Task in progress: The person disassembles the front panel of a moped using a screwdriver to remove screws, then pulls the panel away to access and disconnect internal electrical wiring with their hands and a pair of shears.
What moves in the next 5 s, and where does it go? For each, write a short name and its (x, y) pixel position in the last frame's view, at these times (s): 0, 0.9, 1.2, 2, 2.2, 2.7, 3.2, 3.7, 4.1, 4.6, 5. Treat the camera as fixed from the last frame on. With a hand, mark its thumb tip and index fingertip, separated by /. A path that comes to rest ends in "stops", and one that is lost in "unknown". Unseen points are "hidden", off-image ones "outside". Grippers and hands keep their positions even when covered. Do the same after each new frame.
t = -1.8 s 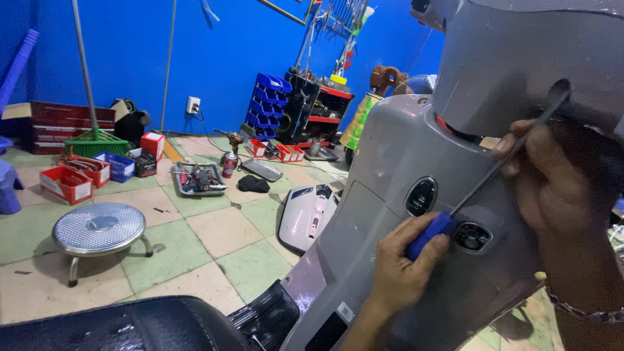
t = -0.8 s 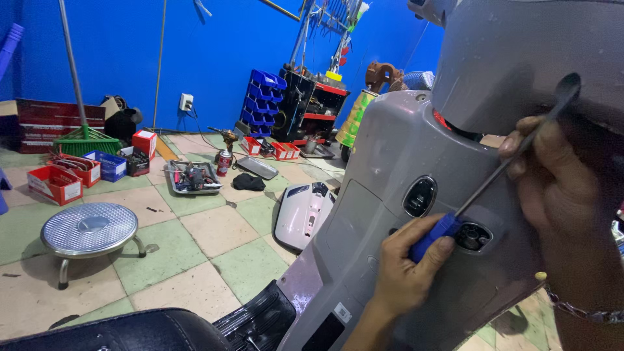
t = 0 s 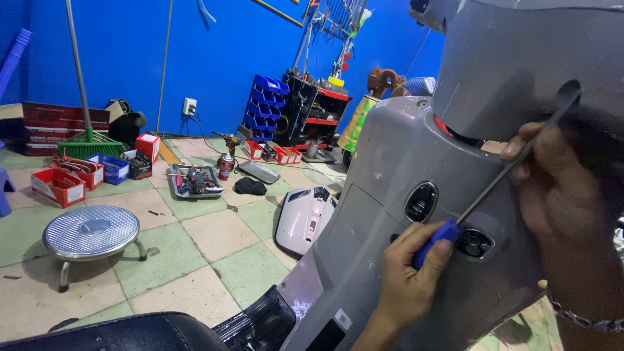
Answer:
left hand: (449, 242)/(449, 225) (456, 242)/(456, 228) (458, 247)/(455, 229) (452, 246)/(449, 227) (456, 247)/(447, 226) (457, 249)/(443, 225) (452, 247)/(442, 225) (435, 231)/(445, 225) (426, 254)/(428, 229) (391, 229)/(443, 248) (408, 254)/(426, 246)
right hand: (549, 144)/(527, 146) (551, 143)/(531, 147) (552, 143)/(532, 149) (551, 145)/(528, 149) (551, 140)/(526, 146) (548, 141)/(522, 146) (551, 139)/(521, 144) (542, 137)/(513, 140) (512, 154)/(496, 156) (484, 178)/(476, 172) (489, 177)/(479, 163)

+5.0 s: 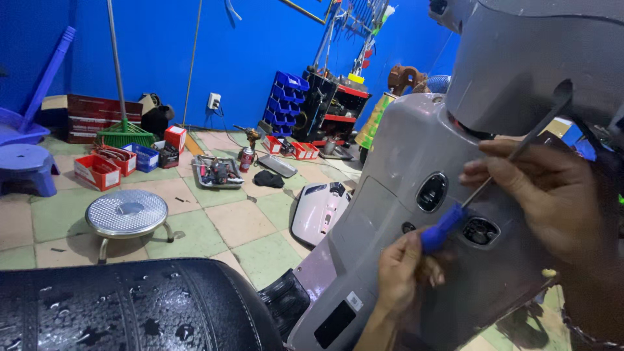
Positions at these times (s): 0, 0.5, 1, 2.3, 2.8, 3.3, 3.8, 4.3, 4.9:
blue-handled screwdriver: (489, 180) (484, 179) (485, 180) (485, 179) (479, 190) (474, 198) (422, 262) outside outside
left hand: (416, 235)/(434, 230) (402, 224)/(434, 246) (416, 232)/(429, 226) (408, 227)/(434, 226) (424, 267)/(423, 248) (419, 280)/(420, 265) (405, 279)/(395, 244) (295, 302)/(295, 294) outside/(270, 349)
right hand: (494, 161)/(487, 148) (495, 161)/(479, 152) (486, 158)/(485, 151) (491, 154)/(491, 157) (473, 174)/(487, 180) (464, 193)/(477, 194) (427, 241)/(432, 238) outside (328, 332)/(330, 323)

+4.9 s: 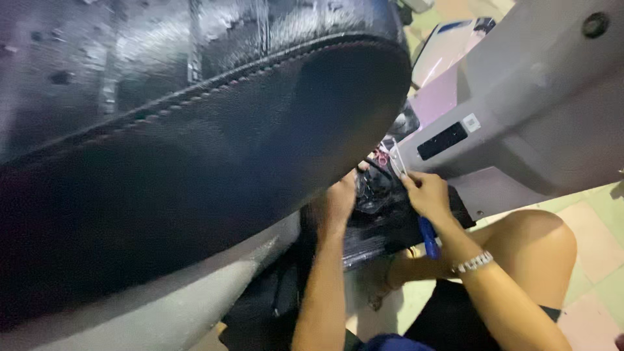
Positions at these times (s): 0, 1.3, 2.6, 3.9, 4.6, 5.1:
right hand: (402, 177)/(406, 172) outside unknown

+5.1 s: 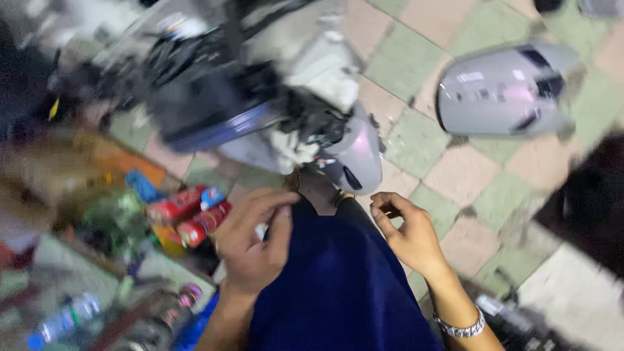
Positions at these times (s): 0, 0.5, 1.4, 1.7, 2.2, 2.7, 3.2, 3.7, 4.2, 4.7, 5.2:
shears with red and yellow handles: hidden hidden hidden hidden hidden hidden hidden (248, 94) (221, 92) (197, 190) (306, 172)
left hand: (282, 206)/(288, 197) (248, 242)/(247, 234) (258, 213)/(259, 207) (244, 200)/(245, 191) (253, 133)/(254, 135) (265, 84)/(262, 80) (270, 77)/(268, 74) (245, 98)/(248, 98) (220, 102)/(222, 98) (177, 194)/(188, 196) (187, 78)/(171, 37)
right hand: (374, 214)/(375, 204) (329, 225)/(327, 210) (288, 235)/(290, 221) (285, 222)/(282, 209) (214, 181)/(219, 176) (228, 179)/(237, 177) (241, 189)/(248, 186) (225, 173)/(229, 171) (204, 175)/(212, 169) (220, 202)/(201, 173) (298, 194)/(308, 151)

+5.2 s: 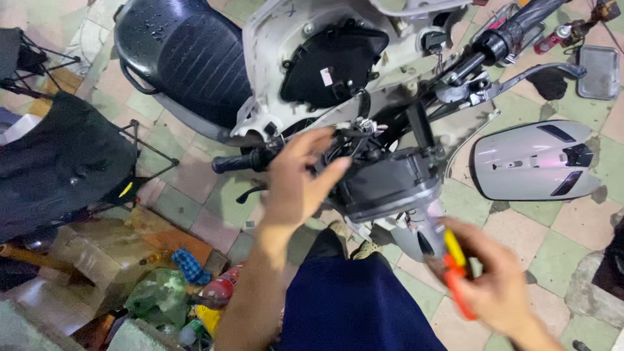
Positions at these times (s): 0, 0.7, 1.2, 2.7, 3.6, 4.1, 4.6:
shears with red and yellow handles: (444, 244) (460, 175) (425, 157) (472, 174) (509, 185) (485, 191) (464, 220)
wire bundle with white connectors: (363, 128) (371, 144) (351, 140) (353, 140) (362, 135) (380, 140) (359, 134)
left hand: (345, 163)/(330, 129) (369, 157)/(354, 138) (341, 139)/(331, 134) (349, 143)/(337, 132) (343, 137)/(344, 131) (372, 166)/(361, 141) (280, 166)/(280, 170)
right hand: (437, 265)/(442, 223) (452, 174)/(471, 212) (406, 170)/(455, 173) (468, 193)/(490, 177) (472, 198)/(475, 196) (456, 211)/(461, 192) (450, 244)/(442, 204)

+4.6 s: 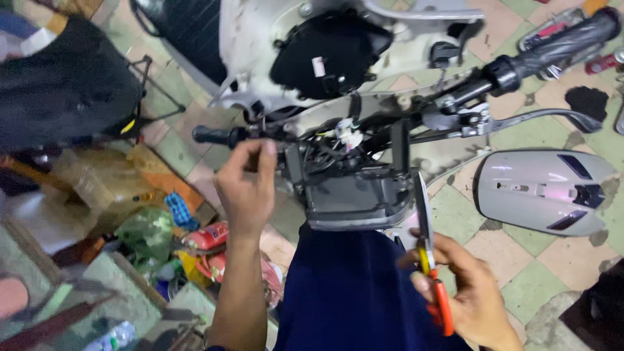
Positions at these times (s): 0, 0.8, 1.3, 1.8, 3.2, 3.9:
shears with red and yellow handles: (429, 258) (156, 25) (247, 34) stops
left hand: (266, 147)/(266, 151) (240, 89)/(209, 51) (218, 57)/(204, 33) (301, 236)/(301, 227) (351, 225)/(352, 217) (347, 149)/(340, 130)
right hand: (412, 276)/(419, 234) (242, 218)/(245, 190) (277, 247)/(274, 233) (358, 269)/(350, 259) (390, 165)/(389, 163) (390, 191)/(397, 183)

